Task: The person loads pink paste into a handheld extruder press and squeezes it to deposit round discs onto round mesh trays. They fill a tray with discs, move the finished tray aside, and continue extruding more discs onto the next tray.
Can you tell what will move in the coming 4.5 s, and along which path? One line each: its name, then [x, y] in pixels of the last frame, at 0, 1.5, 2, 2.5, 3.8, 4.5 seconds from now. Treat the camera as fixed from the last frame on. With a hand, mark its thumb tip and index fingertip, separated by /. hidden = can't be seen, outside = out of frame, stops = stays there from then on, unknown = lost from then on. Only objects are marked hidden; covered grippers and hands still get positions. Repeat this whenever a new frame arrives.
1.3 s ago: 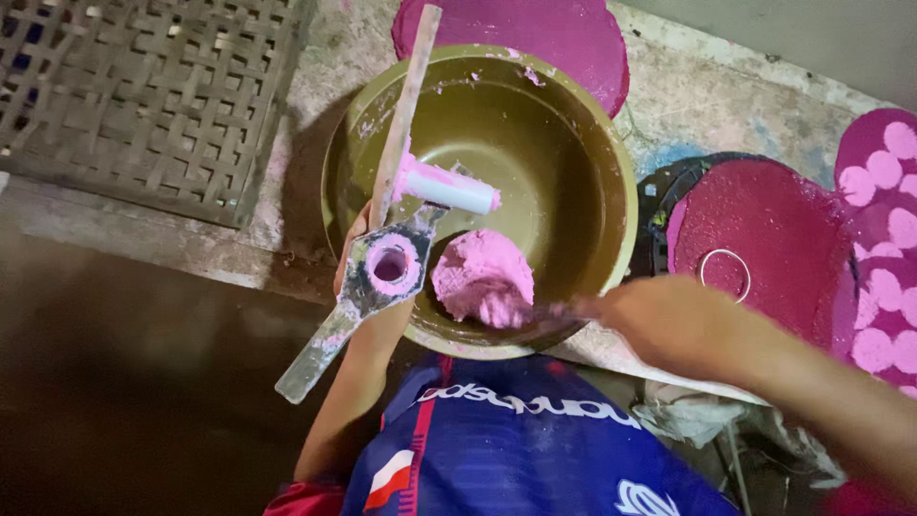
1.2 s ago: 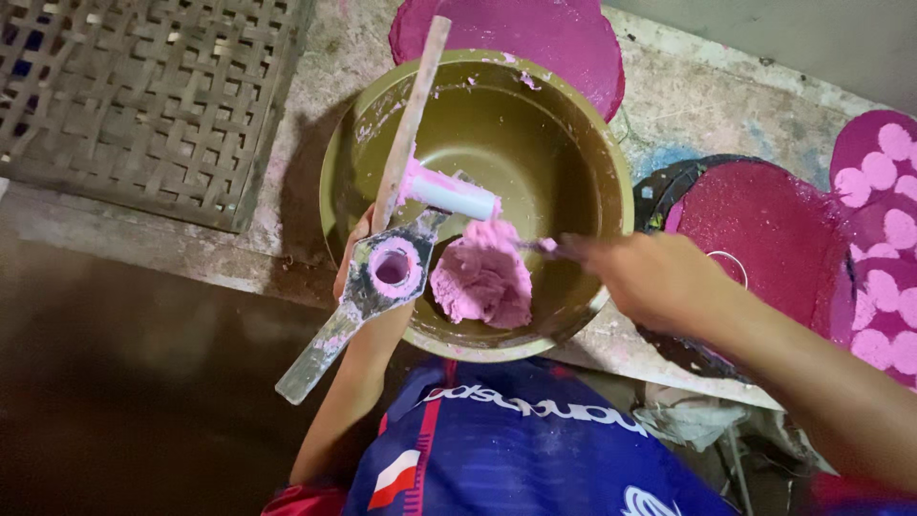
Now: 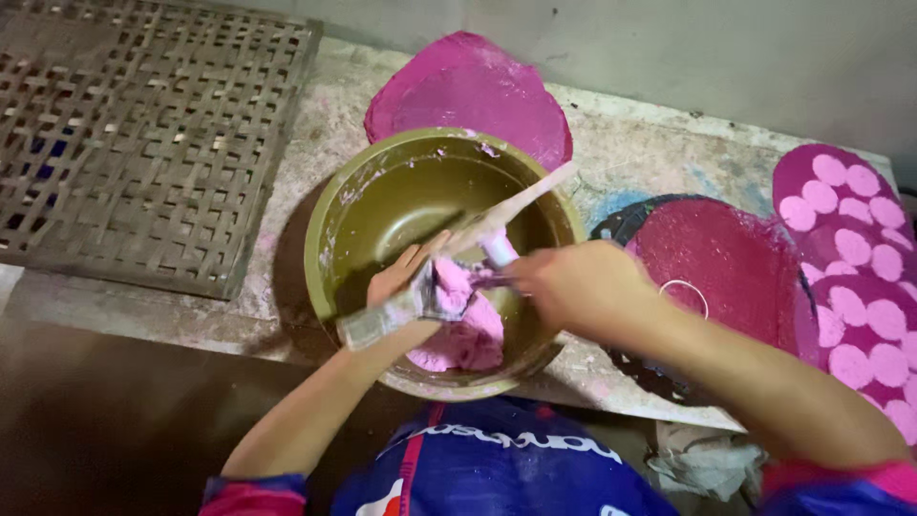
wooden extruder press with brass barrel: [441, 275] [396, 244] [381, 223] [313, 185] [714, 351] [817, 320]
paste-covered spatula: [484, 278] [485, 269] [450, 260] [419, 328] [463, 354] [463, 354]
white ring mold: [682, 302] [682, 302] [682, 302] [682, 302] [682, 302] [686, 328]
left hand: [449, 298]/[440, 240] [415, 267]/[402, 230] [405, 241]/[381, 195] [349, 222]/[340, 196] [663, 379]/[672, 330] [684, 336]/[674, 269]
right hand: [531, 299]/[517, 281] [541, 301]/[533, 275] [500, 309]/[484, 278] [477, 353]/[461, 310] [862, 426]/[742, 376] [902, 401]/[790, 374]

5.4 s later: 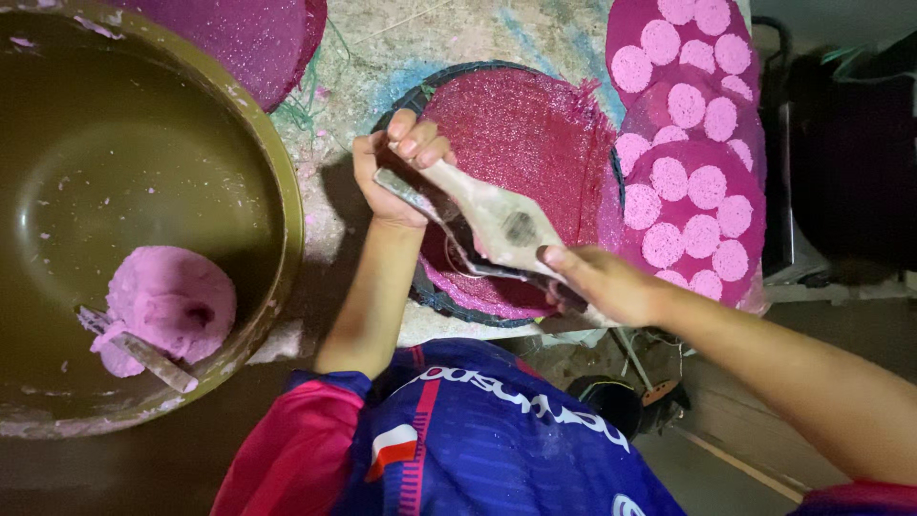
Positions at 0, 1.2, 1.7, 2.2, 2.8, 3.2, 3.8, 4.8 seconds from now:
wooden extruder press with brass barrel: [494, 229] [498, 216] [498, 205] [650, 215] [643, 230] [625, 236] [492, 201] [450, 184]
white ring mold: [473, 251] [473, 251] [473, 251] [471, 221] [434, 168] [454, 211] [458, 220] [458, 220]
left hand: [376, 139]/[393, 143] [402, 110]/[423, 120] [396, 122]/[432, 115] [470, 257]/[458, 157] [428, 216]/[429, 190] [448, 247]/[451, 243] [346, 95]/[392, 117] [300, 82]/[349, 116]
right hand: [555, 251]/[557, 300] [552, 234]/[560, 276] [560, 244]/[535, 253] [694, 283]/[610, 244] [688, 298]/[606, 261] [667, 301]/[594, 272] [542, 207]/[555, 258] [491, 197]/[513, 222]

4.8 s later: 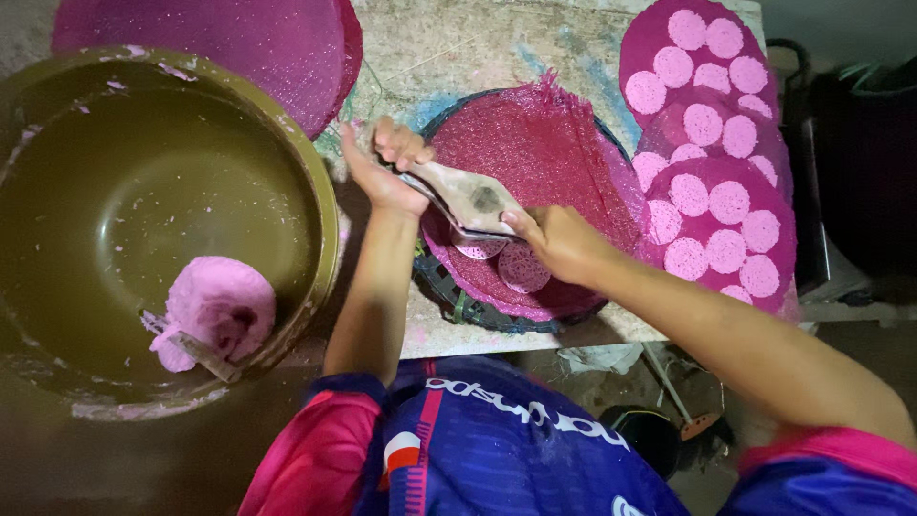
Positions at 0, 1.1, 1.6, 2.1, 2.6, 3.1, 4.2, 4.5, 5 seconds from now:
wooden extruder press with brass barrel: [470, 201] [568, 188] [670, 237] [556, 412] [476, 417] [209, 334] [78, 311] [82, 308] [152, 299]
paste-covered spatula: [193, 347] [193, 347] [193, 347] [193, 347] [193, 347] hidden [259, 297] [315, 337] [239, 279]
white ring mold: [479, 234] [476, 230] [465, 165] stops
left hand: [337, 114]/[379, 141] [479, 258]/[466, 179] [492, 211]/[475, 108] [528, 392]/[530, 372] [379, 391]/[393, 368] [213, 364]/[259, 352] [115, 296]/[81, 280] [124, 291]/[98, 276] [185, 310]/[117, 237]
right hand: [509, 212]/[531, 237] [627, 244]/[578, 242] [673, 293]/[636, 299] [658, 458]/[680, 382] [595, 488]/[595, 448] [300, 236]/[267, 231] [303, 317]/[315, 307] [355, 355]/[369, 341] [306, 282]/[297, 266]

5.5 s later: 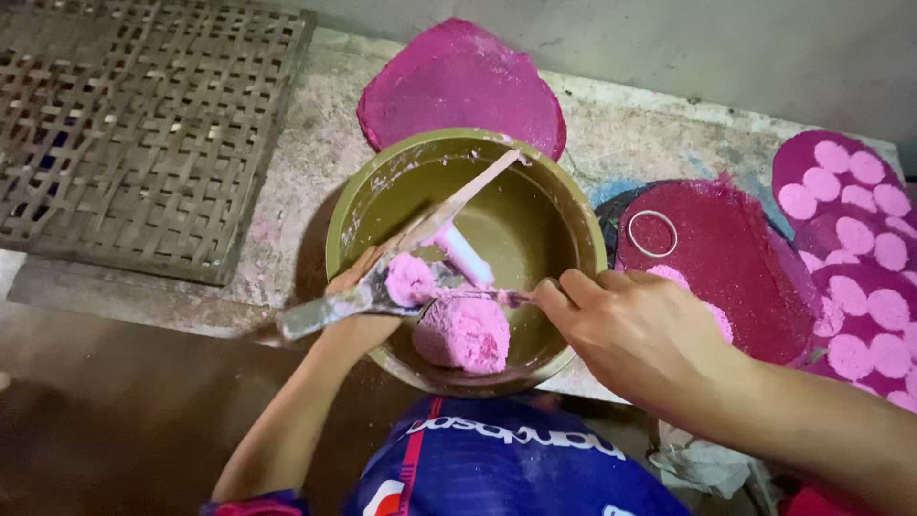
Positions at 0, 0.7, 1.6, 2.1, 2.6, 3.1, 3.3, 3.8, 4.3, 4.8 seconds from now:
wooden extruder press with brass barrel: [408, 269] [383, 235] [434, 261] [425, 265] [365, 227] [370, 213] [389, 226] [339, 245] [553, 318] [691, 333]
paste-covered spatula: [484, 295] [419, 254] [467, 276] [457, 277] [458, 232] [505, 217] [502, 226] [446, 326] stops
left hand: [424, 288]/[422, 250] [408, 251]/[378, 203] [429, 269]/[419, 226] [423, 283]/[424, 229] [397, 243]/[382, 214] [379, 250]/[384, 236] [386, 278]/[395, 259] [356, 306]/[365, 262] [564, 359]/[558, 326] [672, 372]/[679, 342]
right hand: [560, 320]/[535, 290] [474, 306]/[455, 253] [498, 302]/[496, 292] [503, 302]/[500, 284] [516, 281]/[505, 250] [536, 269]/[526, 240] [547, 258]/[537, 233] [478, 315]/[468, 260] [682, 323]/[684, 290] [761, 374]/[758, 279]

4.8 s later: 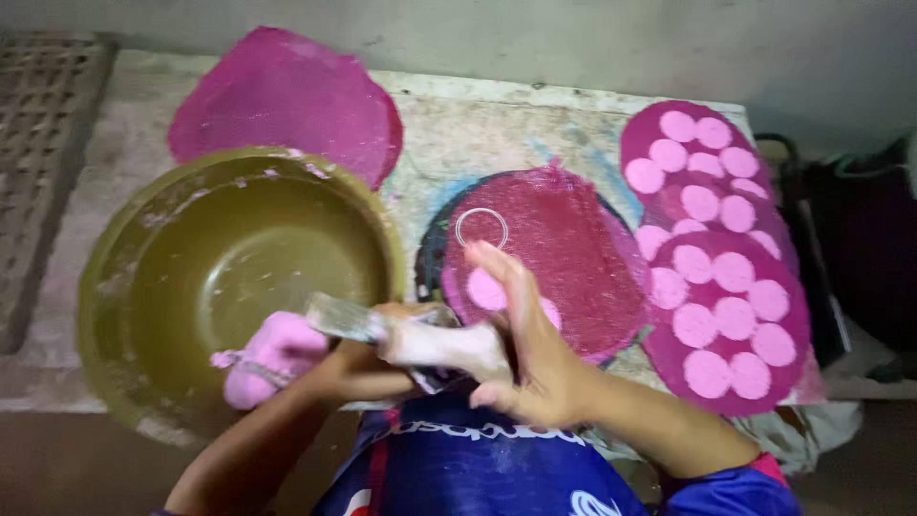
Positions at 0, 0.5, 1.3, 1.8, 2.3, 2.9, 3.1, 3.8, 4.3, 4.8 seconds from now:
wooden extruder press with brass barrel: [437, 348] [591, 279] [638, 289] [621, 299] [607, 299] [521, 270] [497, 265] [491, 249] [496, 246] [498, 242]
white ring mold: [481, 231] [481, 231] [481, 231] [478, 276] [488, 281] stops
left hand: [439, 388]/[454, 353] [454, 257]/[439, 222] [439, 264]/[440, 241] [470, 314]/[441, 253] [493, 299]/[481, 238] [428, 206]/[441, 200] [399, 196]/[416, 199] [403, 175]/[421, 181] [417, 180]/[433, 184] [417, 175]/[441, 169]
right hand: [476, 389]/[475, 288] [594, 370]/[582, 317] [616, 370]/[612, 324] [601, 377]/[598, 333] [601, 374]/[581, 344] [573, 283]/[578, 341] [540, 281]/[562, 333] [525, 273]/[538, 298] [538, 265]/[564, 306] [542, 272]/[532, 276]

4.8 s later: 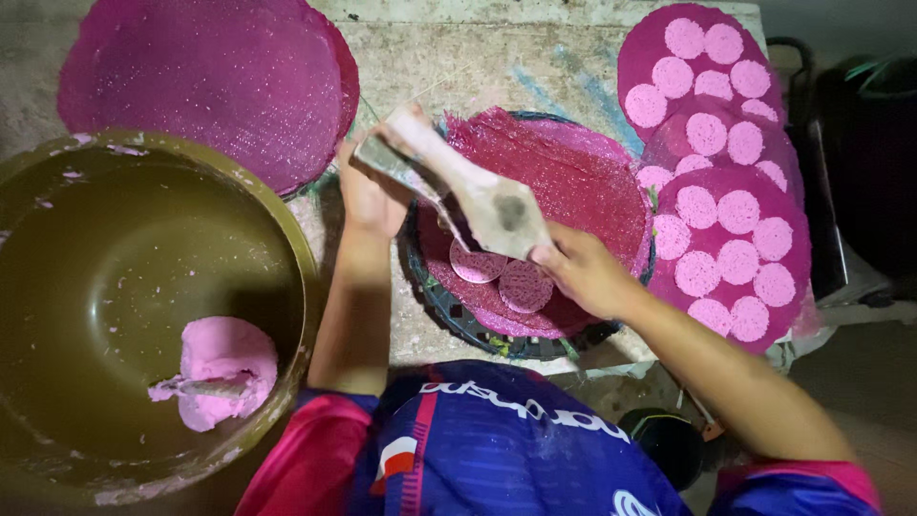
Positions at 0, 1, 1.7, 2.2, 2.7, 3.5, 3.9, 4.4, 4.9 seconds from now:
wooden extruder press with brass barrel: [484, 212] [612, 213] [465, 180] [468, 160] [478, 159] [538, 140] [689, 218] [624, 299] [570, 455]
white ring mold: [477, 257] [467, 201] [467, 203] [467, 203] [467, 203] [465, 200] [467, 170] [515, 164] [515, 164]
left hand: [380, 138]/[409, 127] [481, 203]/[454, 143] [327, 107]/[364, 129] [340, 82]/[371, 107] [359, 90]/[381, 110] [475, 192]/[434, 155] [494, 192]/[435, 120] [593, 329]/[641, 247] [509, 459]/[522, 435]
right hand: [537, 247]/[525, 243] [652, 266]/[600, 269] [502, 193]/[535, 229] [501, 180]/[520, 184] [511, 173]/[532, 190] [592, 198]/[559, 203] [704, 277]/[656, 278] [652, 358]/[650, 326] [654, 478]/[640, 412]

